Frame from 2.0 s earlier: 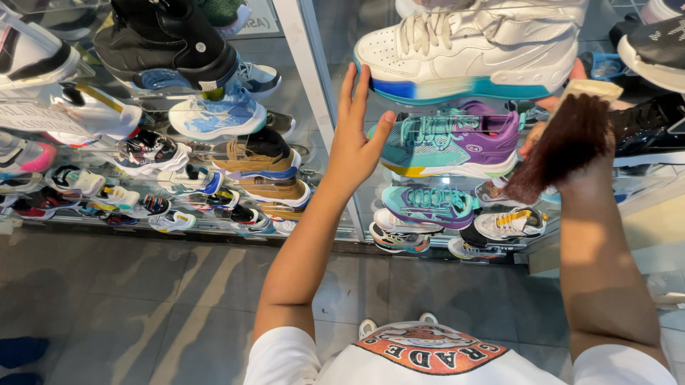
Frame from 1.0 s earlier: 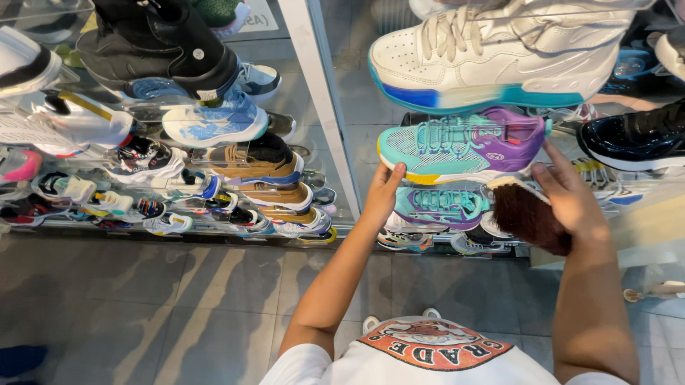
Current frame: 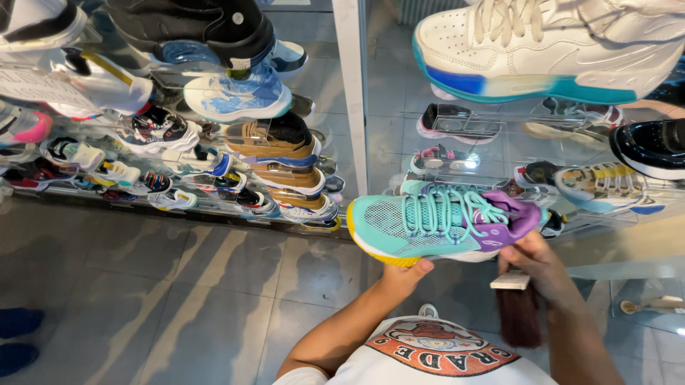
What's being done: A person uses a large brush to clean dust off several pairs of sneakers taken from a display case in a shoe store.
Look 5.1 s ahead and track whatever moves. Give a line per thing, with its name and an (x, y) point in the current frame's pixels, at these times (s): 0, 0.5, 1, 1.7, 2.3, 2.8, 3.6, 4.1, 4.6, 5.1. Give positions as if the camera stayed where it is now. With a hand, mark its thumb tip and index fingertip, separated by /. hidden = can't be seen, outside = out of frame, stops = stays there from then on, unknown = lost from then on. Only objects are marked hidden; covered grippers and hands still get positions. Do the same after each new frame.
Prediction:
teal and purple high-top sneaker with yellow sole: (444, 227) (359, 232) (380, 230) (389, 226) (416, 247) (376, 224) (359, 223) (320, 233) (333, 236) (348, 236)
large brush with cream handle and dark bristles: (517, 306) (499, 264) (538, 184) (429, 274) (440, 201) (414, 265) (407, 247) (434, 265) (417, 272) (436, 282)
left hand: (430, 268)/(427, 235) (314, 245)/(337, 217) (331, 256)/(351, 223) (339, 257)/(377, 229) (373, 238)/(380, 220) (357, 236)/(324, 220) (338, 241)/(334, 221) (280, 254)/(285, 226) (286, 254)/(306, 226) (306, 250)/(323, 224)
right hand: (504, 257)/(506, 254) (523, 236)/(471, 247) (558, 210)/(596, 255) (479, 291)/(446, 280) (471, 233)/(462, 198) (463, 289)/(432, 272) (448, 278)/(432, 249) (472, 294)/(456, 266) (459, 299)/(440, 283) (475, 308)/(458, 291)

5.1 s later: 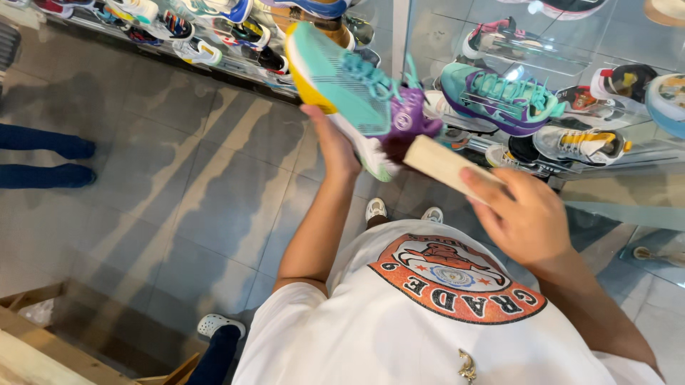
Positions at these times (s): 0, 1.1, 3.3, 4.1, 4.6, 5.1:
teal and purple high-top sneaker with yellow sole: (359, 98) (399, 133) (364, 121) (365, 115) (353, 110) (359, 112)
large brush with cream handle and dark bristles: (444, 168) (421, 177) (438, 150) (433, 141) (412, 195) (421, 162)
left hand: (306, 103)/(334, 81) (383, 164)/(386, 144) (351, 111)/(342, 89) (328, 97)/(346, 74) (336, 91)/(336, 87) (336, 114)/(323, 117)
right hand: (477, 202)/(465, 180) (468, 202)/(447, 185) (463, 192)/(455, 156) (458, 182)/(451, 145) (454, 224)/(433, 197) (460, 198)/(450, 164)

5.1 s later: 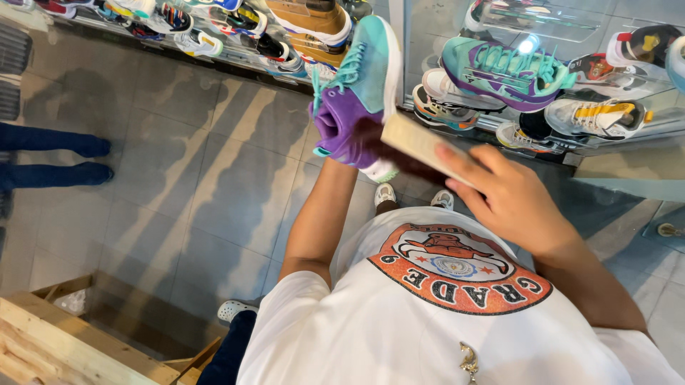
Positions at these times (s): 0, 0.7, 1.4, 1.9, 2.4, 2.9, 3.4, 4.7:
teal and purple high-top sneaker with yellow sole: (356, 98) (347, 91) (374, 90) (383, 94) (381, 99) (374, 105) (362, 95) (378, 98)
large brush with cream handle and dark bristles: (417, 150) (411, 173) (449, 125) (475, 114) (472, 139) (524, 80) (446, 156) (515, 146)
left hand: (332, 103)/(320, 106) (321, 108)/(303, 107) (351, 103)/(343, 95) (341, 92)/(351, 76) (364, 145)/(343, 141) (320, 140)/(305, 112) (319, 100)/(339, 87) (334, 83)/(351, 81)
right hand: (459, 186)/(446, 151) (461, 200)/(435, 180) (485, 162)/(479, 136) (504, 156)/(508, 129) (522, 141)/(494, 142) (551, 122)/(559, 89) (483, 189)/(467, 163) (483, 174)/(518, 130)

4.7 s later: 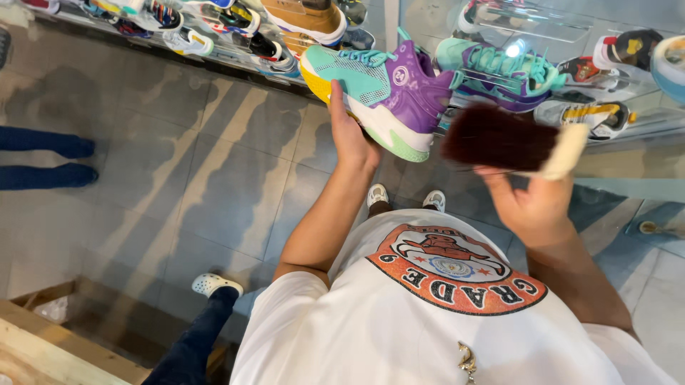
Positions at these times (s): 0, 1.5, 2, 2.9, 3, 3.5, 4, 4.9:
teal and purple high-top sneaker with yellow sole: (377, 96) (359, 87) (356, 88) (398, 96) (396, 102) (429, 96) (409, 121) (427, 99)
large brush with cream handle and dark bristles: (514, 143) (515, 116) (475, 143) (475, 155) (492, 141) (449, 167) (557, 90) (472, 143)
left hand: (334, 81)/(349, 79) (319, 86)/(298, 86) (312, 100)/(310, 84) (369, 80)/(435, 84) (392, 79)/(458, 102) (378, 137)/(389, 159) (376, 105)/(445, 128) (391, 118)/(411, 81)
right hand: (482, 171)/(517, 128) (513, 159)/(541, 135) (484, 171)/(506, 149) (505, 161)/(505, 140) (519, 157)/(526, 131) (471, 171)/(451, 169) (564, 129)/(603, 98) (512, 166)/(521, 134)

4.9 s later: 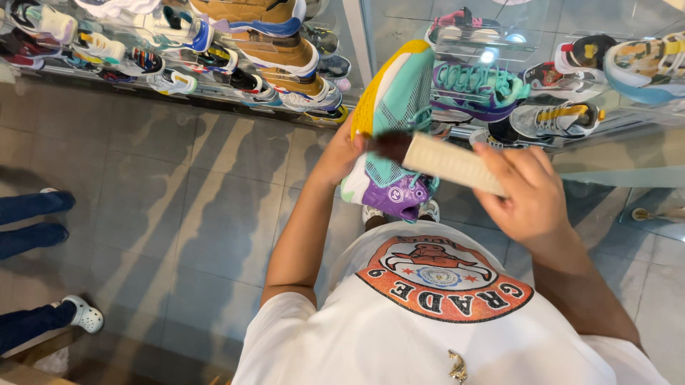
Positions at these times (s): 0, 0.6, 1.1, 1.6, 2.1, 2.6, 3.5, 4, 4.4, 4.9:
teal and purple high-top sneaker with yellow sole: (394, 123) (397, 108) (351, 130) (345, 151) (337, 155) (346, 164) (362, 164) (336, 158) (336, 151) (407, 143)
large brush with cream handle and dark bristles: (441, 160) (464, 133) (537, 89) outside (491, 69) outside outside (487, 53) (541, 173) (550, 185)
left hand: (361, 145)/(378, 106) (409, 170)/(359, 103) (358, 171)/(311, 121) (349, 175)/(310, 138) (342, 174)/(302, 143) (349, 184)/(310, 152) (361, 186)/(327, 149) (331, 173)/(298, 148) (296, 151)/(315, 133) (349, 144)/(384, 118)
right hand: (482, 178)/(485, 149) (502, 167)/(508, 135) (567, 125)/(581, 93) outside (536, 87)/(521, 53) outside outside (519, 93)/(521, 46) (537, 194)/(526, 156) (586, 198)/(498, 208)

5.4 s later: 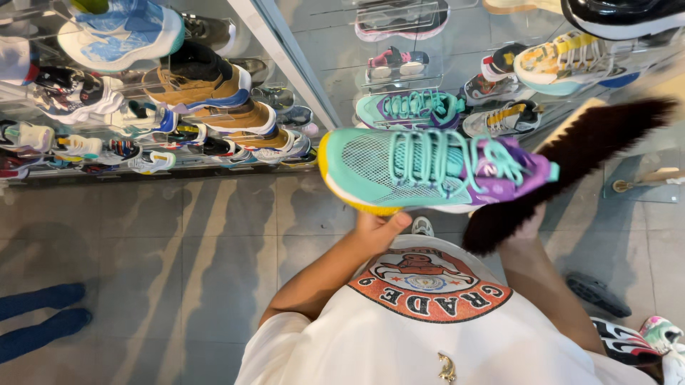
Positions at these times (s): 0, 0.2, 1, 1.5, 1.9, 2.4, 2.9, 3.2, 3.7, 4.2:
teal and purple high-top sneaker with yellow sole: (433, 171) (441, 151) (452, 40) (416, 29) (410, 27) (410, 22) (408, 22) (407, 29) (407, 29) hidden
large brush with cream handle and dark bristles: (573, 166) (592, 150) (573, 80) (555, 31) (540, 32) (541, 39) (537, 42) (547, 81) (472, 158) (472, 118)
left hand: (421, 222)/(411, 183) (377, 171)/(319, 123) (386, 61)/(345, 32) (350, 49)/(314, 29) (348, 47)/(312, 26) (343, 59)/(296, 31) (347, 64)/(306, 34) (332, 76)/(302, 58) (372, 132)/(365, 142) (431, 132)/(383, 113)
right hand: (494, 224)/(486, 188) (469, 191)/(498, 149) (568, 104)/(555, 77) (540, 58)/(521, 35) (531, 48)/(514, 28) (537, 63)/(516, 40) (525, 62)/(508, 48) (555, 91)/(537, 59) (478, 160)/(470, 147) (478, 116)/(475, 102)

